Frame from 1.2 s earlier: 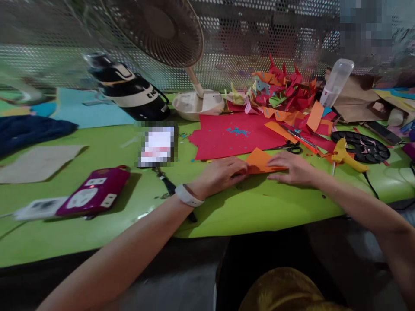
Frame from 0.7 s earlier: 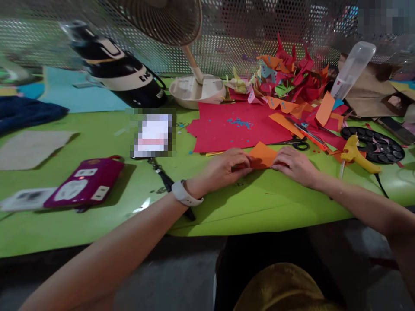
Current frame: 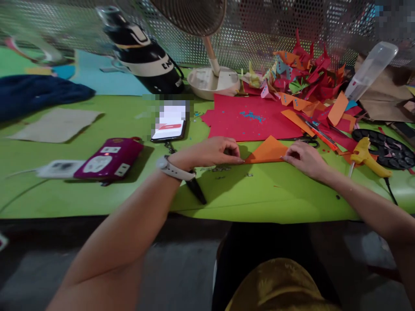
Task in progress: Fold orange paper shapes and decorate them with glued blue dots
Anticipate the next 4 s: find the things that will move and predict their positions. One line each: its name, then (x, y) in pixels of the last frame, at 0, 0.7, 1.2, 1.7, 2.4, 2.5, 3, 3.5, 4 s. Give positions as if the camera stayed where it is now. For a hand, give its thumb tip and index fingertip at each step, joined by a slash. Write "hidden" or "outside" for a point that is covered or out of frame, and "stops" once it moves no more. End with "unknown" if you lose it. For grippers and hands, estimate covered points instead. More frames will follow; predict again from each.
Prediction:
orange folded paper triangle: (269, 151) (276, 145) (278, 149) (276, 149) (274, 150) (275, 150) (275, 150) (275, 151) (278, 148)
left hand: (243, 161)/(235, 162) (274, 193)/(282, 156) (265, 160)/(265, 159) (266, 157)/(262, 158) (260, 156)/(254, 158) (260, 156)/(254, 158) (261, 156)/(255, 157) (257, 158)/(249, 160) (255, 147)/(252, 146)

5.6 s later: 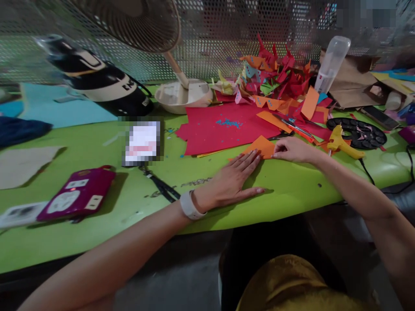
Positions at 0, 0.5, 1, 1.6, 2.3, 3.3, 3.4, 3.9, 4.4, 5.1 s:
left hand: (263, 192)/(262, 156) (268, 193)/(266, 156) (269, 189)/(265, 156) (271, 189)/(264, 156) (273, 187)/(264, 157) (274, 185)/(266, 156) (274, 186)/(265, 156) (275, 182)/(262, 156) (265, 182)/(242, 158) (268, 189)/(264, 159)
right hand: (274, 156)/(275, 157) (283, 156)/(286, 158) (286, 155)/(288, 158) (292, 143)/(293, 145) (261, 179)/(262, 157) (291, 165)/(294, 147) (283, 166)/(281, 148) (269, 175)/(263, 157) (268, 176)/(263, 156) (275, 151)/(275, 151)

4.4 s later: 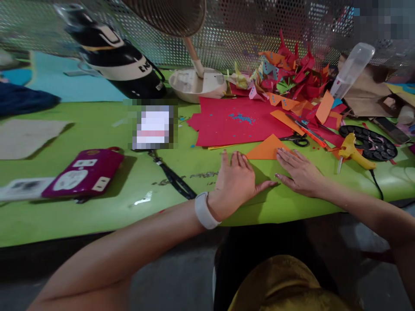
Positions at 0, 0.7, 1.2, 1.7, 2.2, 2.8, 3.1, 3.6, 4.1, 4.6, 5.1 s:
left hand: (275, 182)/(251, 156) (277, 190)/(274, 159) (278, 191)/(274, 158) (276, 190)/(273, 158) (276, 188)/(274, 159) (278, 162)/(260, 166) (274, 164)/(255, 167) (239, 162)/(218, 170) (263, 162)/(263, 157) (260, 160)/(257, 162) (258, 156)/(255, 156)
right hand: (277, 177)/(274, 156) (287, 153)/(287, 152) (272, 162)/(283, 166) (299, 163)/(311, 166) (277, 161)/(291, 162) (273, 163)/(289, 164) (273, 163)/(289, 163) (273, 163)/(289, 162) (280, 156)/(289, 157) (281, 159)/(281, 161) (278, 155)/(279, 156)

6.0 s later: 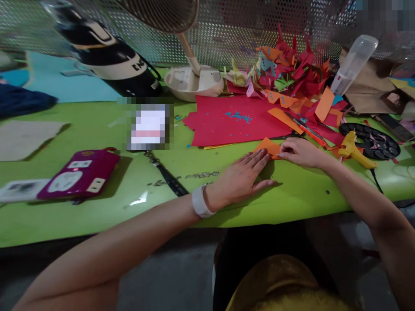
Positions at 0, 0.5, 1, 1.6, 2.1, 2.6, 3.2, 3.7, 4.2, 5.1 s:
left hand: (275, 184)/(271, 156) (274, 185)/(270, 156) (269, 186)/(269, 157) (270, 187)/(265, 157) (250, 180)/(242, 148) (270, 182)/(269, 157) (275, 186)/(271, 156) (277, 189)/(271, 156) (276, 187)/(270, 156) (266, 187)/(264, 157)
right hand: (277, 154)/(281, 157) (295, 146)/(299, 152) (258, 187)/(263, 157) (262, 185)/(266, 156) (264, 185)/(266, 156) (266, 183)/(265, 157) (297, 171)/(299, 154) (267, 162)/(283, 162) (295, 160)/(310, 160) (270, 161)/(290, 164)

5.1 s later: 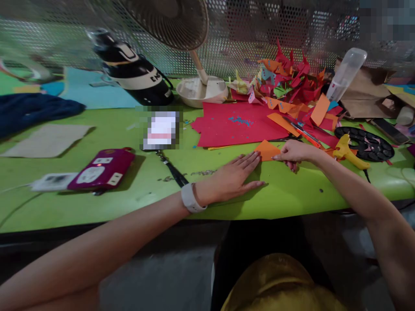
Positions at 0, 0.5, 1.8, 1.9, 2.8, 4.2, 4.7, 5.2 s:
orange folded paper triangle: (267, 152) (265, 153) (265, 153) (265, 152) (267, 136) (267, 147) stops
left hand: (263, 185)/(263, 158) (245, 152)/(232, 157) (237, 165)/(216, 172) (232, 166)/(212, 171) (254, 127)/(246, 149) (265, 142)/(263, 147) (262, 139)/(262, 142) (267, 150)/(273, 150)
right hand: (268, 162)/(286, 164) (270, 161)/(285, 164) (271, 160)/(285, 164) (271, 160)/(285, 164) (269, 147)/(281, 149) (271, 161)/(257, 161) (267, 159)/(259, 159) (267, 151)/(270, 153)

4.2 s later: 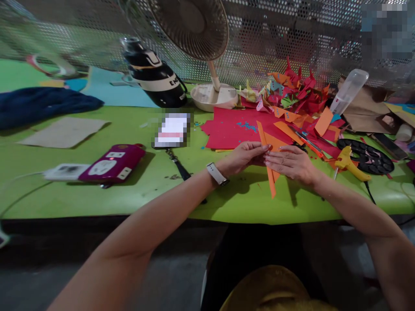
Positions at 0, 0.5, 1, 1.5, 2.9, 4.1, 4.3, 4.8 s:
orange folded paper triangle: (272, 153) (272, 150) (273, 151) (272, 153) (274, 144) stops
left hand: (272, 148)/(268, 153) (269, 145)/(268, 148) (273, 156)/(278, 157) (277, 156)/(277, 163) (266, 140)/(270, 148) (272, 149)/(272, 149) stops
right hand: (276, 167)/(262, 166) (272, 164)/(264, 164) (272, 157)/(275, 159) (271, 160)/(273, 161) (273, 156)/(275, 146) (273, 154)/(274, 152) stops

